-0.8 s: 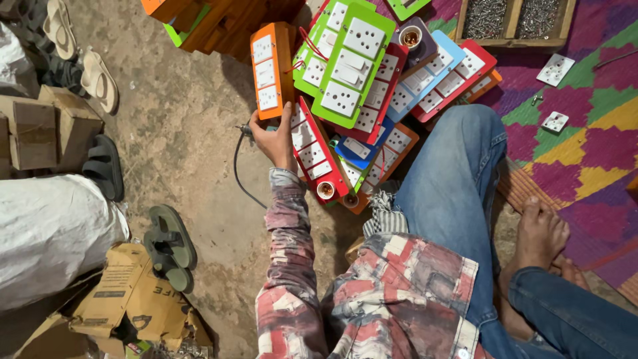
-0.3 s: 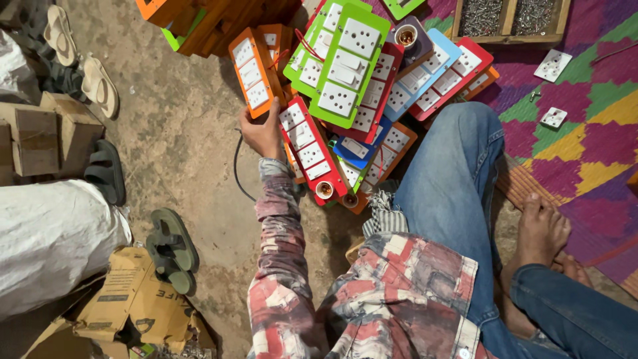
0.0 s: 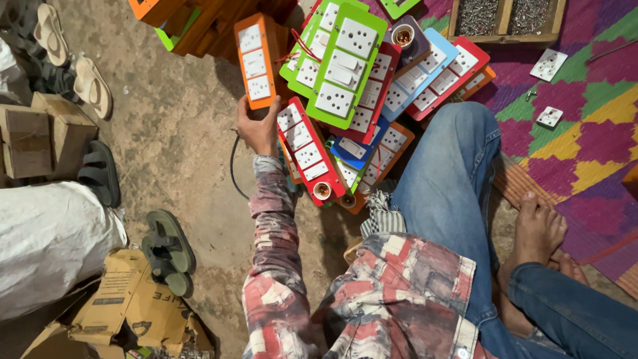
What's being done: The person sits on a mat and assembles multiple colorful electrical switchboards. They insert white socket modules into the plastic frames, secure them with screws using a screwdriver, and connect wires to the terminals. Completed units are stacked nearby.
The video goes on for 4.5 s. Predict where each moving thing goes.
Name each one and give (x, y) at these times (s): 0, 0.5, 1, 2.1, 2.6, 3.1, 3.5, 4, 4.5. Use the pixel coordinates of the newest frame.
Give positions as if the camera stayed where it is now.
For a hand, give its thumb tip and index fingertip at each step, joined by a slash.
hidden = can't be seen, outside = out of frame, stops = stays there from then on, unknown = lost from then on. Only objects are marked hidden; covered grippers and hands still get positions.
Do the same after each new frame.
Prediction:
orange switchboard with three white modules: (256, 62) (260, 50) (315, 69) stops
small green switchboard with red wire: hidden hidden hidden outside outside (629, 301) (590, 229) (581, 231) (578, 235)
left hand: (276, 97)/(254, 93) (276, 88)/(239, 80) (395, 109)/(361, 87) (523, 258)/(543, 241) (520, 257)/(524, 235) (545, 257)/(573, 209) (529, 232)/(564, 187) (542, 225)/(577, 180) (529, 221)/(568, 189)
right hand: (532, 222)/(535, 217) (530, 216)/(538, 214) (510, 226)/(517, 220) (542, 256)/(549, 242) (541, 248)/(542, 242) (550, 261)/(563, 238) (576, 269)/(619, 233) (568, 261)/(629, 248) (575, 259)/(623, 244)

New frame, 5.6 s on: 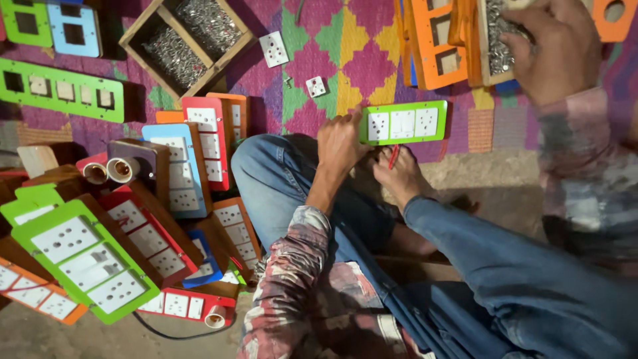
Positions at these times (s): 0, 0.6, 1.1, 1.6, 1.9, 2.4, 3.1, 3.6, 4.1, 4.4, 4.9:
small green switchboard with red wire: (403, 123) (410, 121) (408, 119) (410, 119) (412, 118) (409, 119) (422, 118) (431, 107) (438, 106) (453, 107) (455, 113)
left hand: (370, 145)/(360, 106) (375, 148)/(363, 109) (376, 144)/(364, 110) (376, 145)/(365, 105) (377, 144)/(365, 104) (376, 143)/(368, 108) (377, 132)/(369, 111) (394, 125)/(383, 112) (408, 125)/(400, 103) (414, 133)/(406, 103) (413, 127)/(403, 99)
right hand: (519, 47)/(519, 25) (539, 52)/(529, 51) (403, 116)/(406, 111) (404, 115)/(399, 105) (403, 113)/(404, 109) (386, 112)/(389, 109) (397, 102)/(407, 99) (400, 89)/(414, 84) (401, 108)/(404, 93) (425, 102)/(430, 92) (509, 95)/(503, 84)

